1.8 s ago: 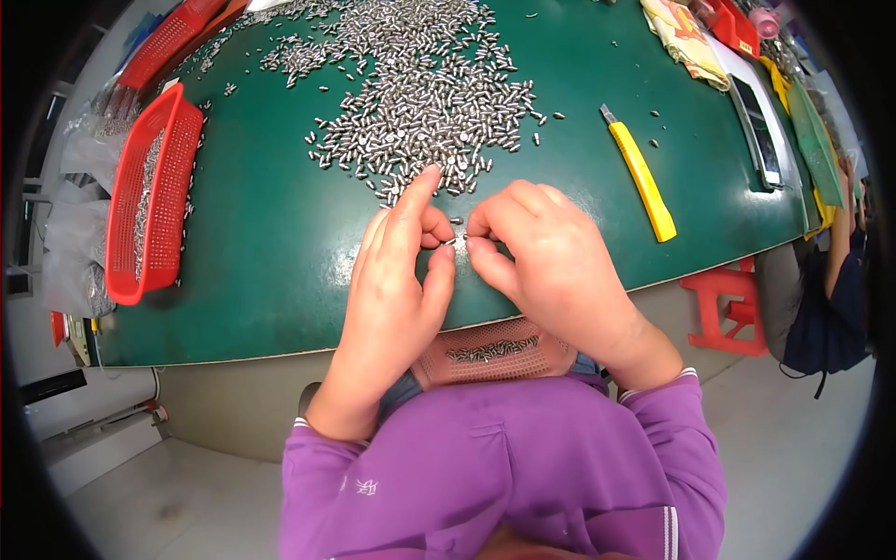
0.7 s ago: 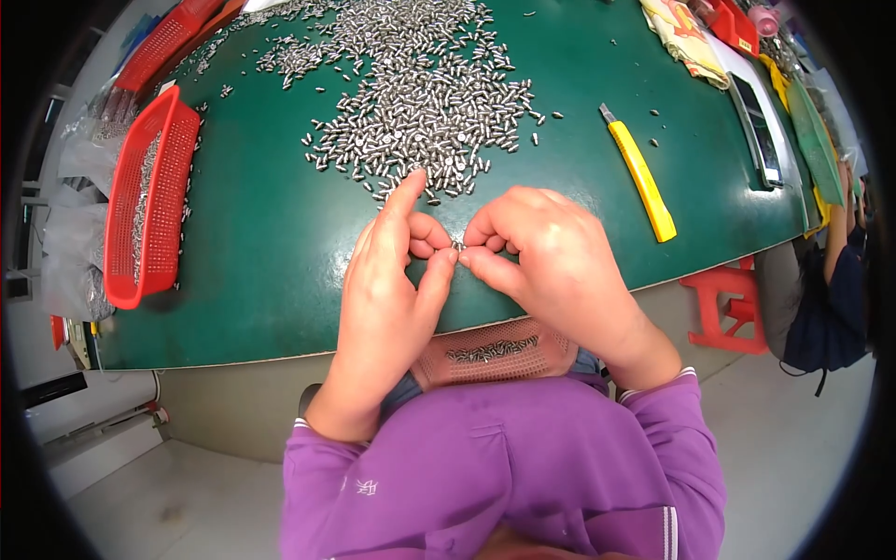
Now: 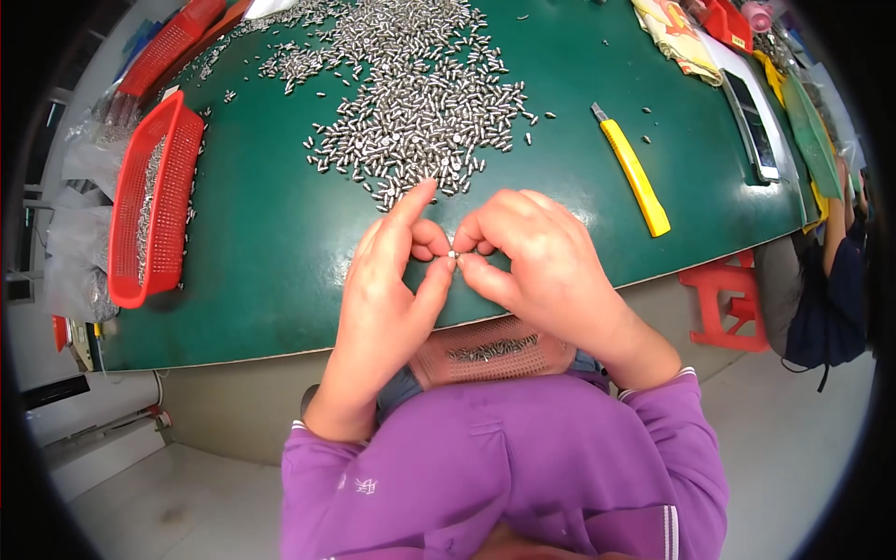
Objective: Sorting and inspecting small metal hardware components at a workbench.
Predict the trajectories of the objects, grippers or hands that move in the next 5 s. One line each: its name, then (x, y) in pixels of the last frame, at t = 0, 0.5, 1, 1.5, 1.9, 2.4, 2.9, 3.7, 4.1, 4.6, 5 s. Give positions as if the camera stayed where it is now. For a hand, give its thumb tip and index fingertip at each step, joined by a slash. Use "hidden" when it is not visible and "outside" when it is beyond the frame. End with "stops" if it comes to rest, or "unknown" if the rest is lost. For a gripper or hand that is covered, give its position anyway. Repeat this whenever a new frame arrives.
bunch of small metal pins: hidden (452, 187) (463, 241) (456, 249) (462, 243) (462, 246) (464, 242) (459, 252) (460, 254) hidden hidden
left hand: (441, 265)/(432, 184) (429, 231)/(423, 150) (440, 252)/(443, 173) (441, 256)/(431, 168) (452, 257)/(428, 162) (456, 259)/(447, 170) (449, 253)/(439, 170) (449, 259)/(434, 168) (445, 262)/(433, 170) (441, 240)/(431, 153) (449, 247)/(437, 160)
right hand: (470, 263)/(478, 250) (491, 206)/(478, 179) (486, 239)/(484, 227) (485, 250)/(484, 236) (491, 242)/(484, 225) (488, 239)/(487, 227) (491, 234)/(487, 218) (479, 256)/(484, 240) (474, 262)/(482, 246) (500, 208)/(499, 182) (486, 231)/(488, 223)

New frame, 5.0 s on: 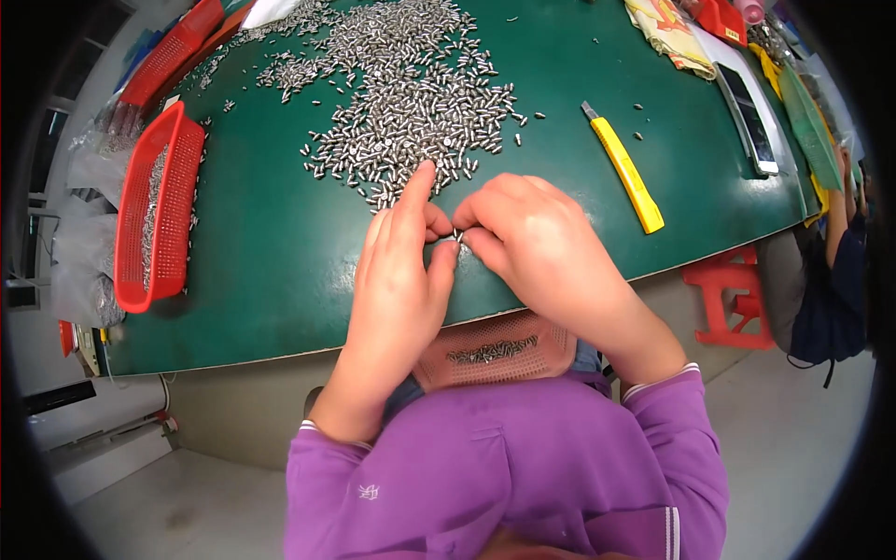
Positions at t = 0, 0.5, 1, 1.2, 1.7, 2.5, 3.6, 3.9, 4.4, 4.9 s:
bunch of small metal pins: (456, 235) (452, 245) (455, 247) (455, 248) (457, 256) hidden hidden hidden hidden hidden
bunch of small metal pins: hidden hidden hidden hidden hidden (443, 189) (446, 241) stops
left hand: (443, 249)/(428, 164) (444, 257)/(434, 173) (440, 254)/(424, 170) (443, 255)/(429, 170) (441, 270)/(435, 179) (424, 225)/(409, 138) (434, 255)/(418, 174) (428, 261)/(410, 178) (426, 243)/(418, 171) (440, 257)/(417, 174)
right hand: (479, 233)/(480, 224) (492, 250)/(485, 238) (481, 246)/(478, 232) (477, 247)/(480, 236) (481, 264)/(486, 246) (480, 208)/(475, 186) (468, 244)/(477, 232) (470, 255)/(473, 241) (471, 236)/(468, 223) (473, 235)/(478, 221)

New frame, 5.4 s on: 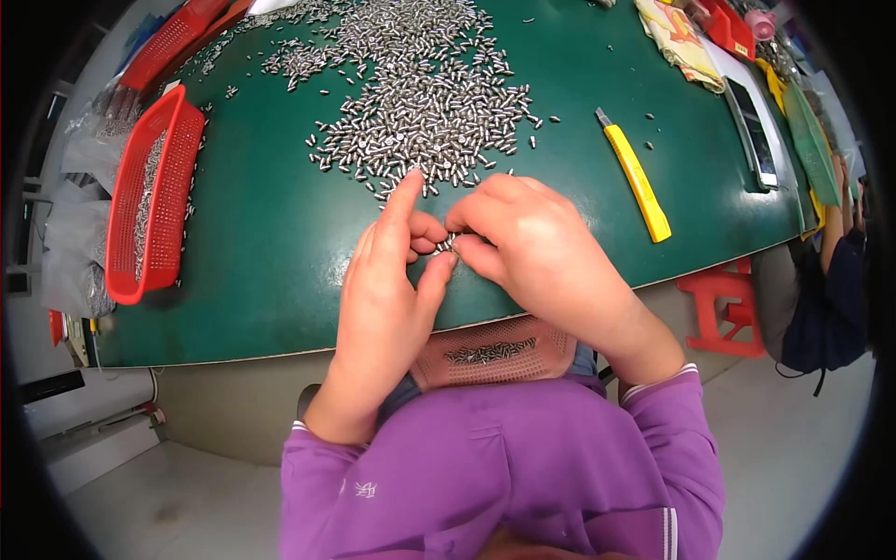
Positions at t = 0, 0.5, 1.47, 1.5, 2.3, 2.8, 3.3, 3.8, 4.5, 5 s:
left hand: (441, 258)/(419, 169) (436, 258)/(419, 174) (437, 266)/(426, 181) (436, 267)/(426, 181) (430, 264)/(423, 180) (422, 264)/(414, 178) (428, 261)/(415, 179) (428, 251)/(416, 187) (430, 251)/(412, 187) (451, 251)/(449, 181)
right hand: (466, 248)/(463, 227) (472, 250)/(469, 236) (475, 254)/(475, 239) (475, 252)/(476, 239) (478, 254)/(477, 234) (471, 260)/(468, 233) (463, 260)/(467, 251) (461, 260)/(460, 251) (506, 248)/(505, 237) (490, 252)/(487, 237)

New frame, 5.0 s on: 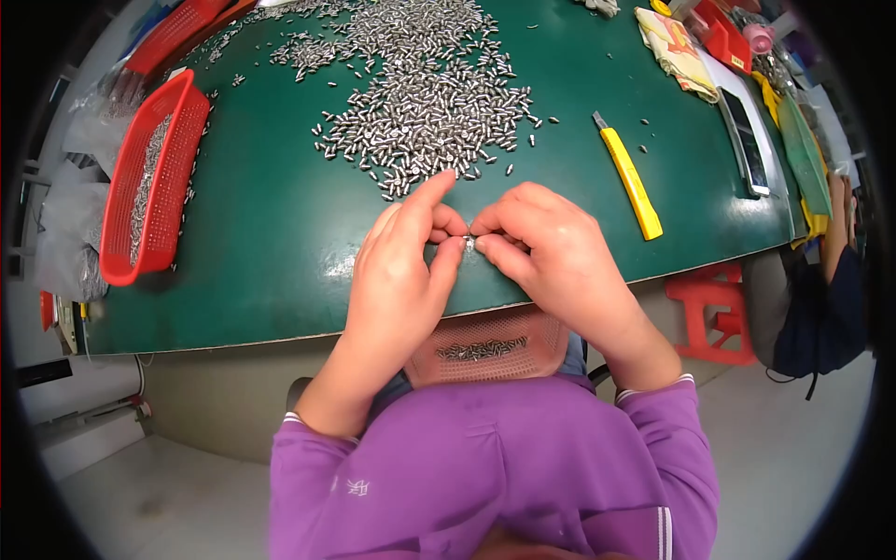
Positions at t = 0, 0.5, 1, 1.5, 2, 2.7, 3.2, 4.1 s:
bunch of small metal pins: (469, 241) (463, 230) (460, 224) (469, 288) hidden hidden hidden hidden
left hand: (449, 243)/(451, 173) (443, 234)/(439, 165) (439, 225)/(430, 158) (451, 295)/(468, 226) (410, 215)/(391, 155) (438, 238)/(441, 163) (425, 241)/(436, 164) (429, 244)/(421, 159)
right hand: (488, 244)/(485, 230) (483, 240)/(480, 223) (481, 236)/(479, 219) (493, 297)/(493, 280) (498, 195)/(489, 159) (483, 227)/(476, 209) (475, 225)/(474, 218) (458, 243)/(447, 215)

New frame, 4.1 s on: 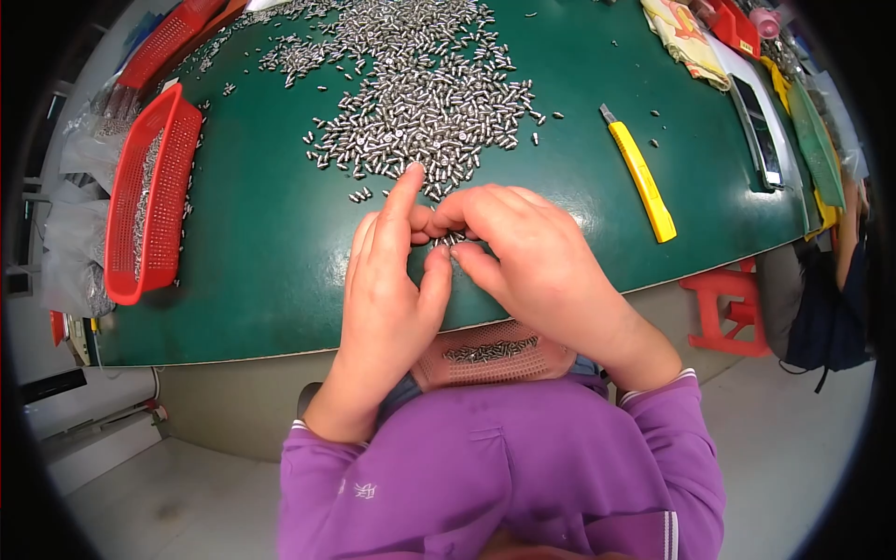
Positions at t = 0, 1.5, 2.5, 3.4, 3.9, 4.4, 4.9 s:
bunch of small metal pins: hidden hidden hidden (437, 214) (444, 244) (442, 245) (453, 250)
left hand: (431, 251)/(416, 165) (432, 252)/(413, 174) (432, 258)/(423, 193) (419, 231)/(412, 150) (432, 255)/(415, 171) (432, 254)/(427, 173) (437, 254)/(455, 206)
right hand: (460, 251)/(447, 224) (463, 238)/(445, 205) (460, 250)/(442, 214) (479, 245)/(466, 222) (472, 247)/(477, 235) (467, 256)/(470, 243) (473, 256)/(482, 248)

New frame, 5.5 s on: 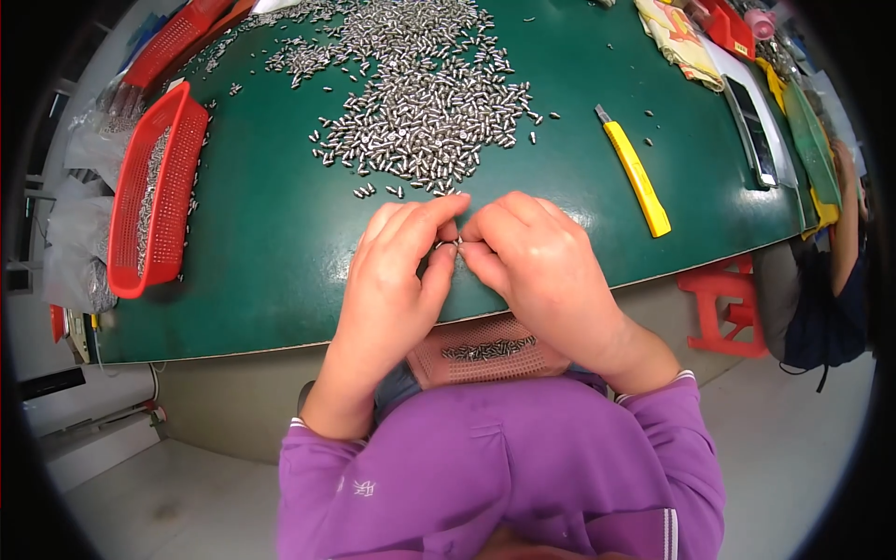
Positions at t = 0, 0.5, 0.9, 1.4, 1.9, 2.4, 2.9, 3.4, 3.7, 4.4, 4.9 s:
bunch of small metal pins: hidden hidden hidden hidden hidden hidden (445, 196) (451, 235) (452, 235) (451, 241) (450, 246)
left hand: (439, 248)/(463, 200) (431, 261)/(453, 208) (430, 256)/(437, 182) (435, 254)/(430, 181) (435, 270)/(432, 185) (406, 244)/(396, 169) (427, 222)/(433, 150) (436, 249)/(441, 175) (437, 248)/(442, 179) (438, 250)/(444, 208) (431, 247)/(445, 185)
right hand: (475, 251)/(481, 238) (470, 255)/(483, 248) (469, 259)/(477, 250) (471, 255)/(472, 241) (470, 265)/(475, 246) (465, 292)/(460, 271) (472, 212)/(466, 195) (478, 238)/(479, 226) (479, 240)/(486, 229) (474, 254)/(479, 246) (471, 255)/(472, 240)

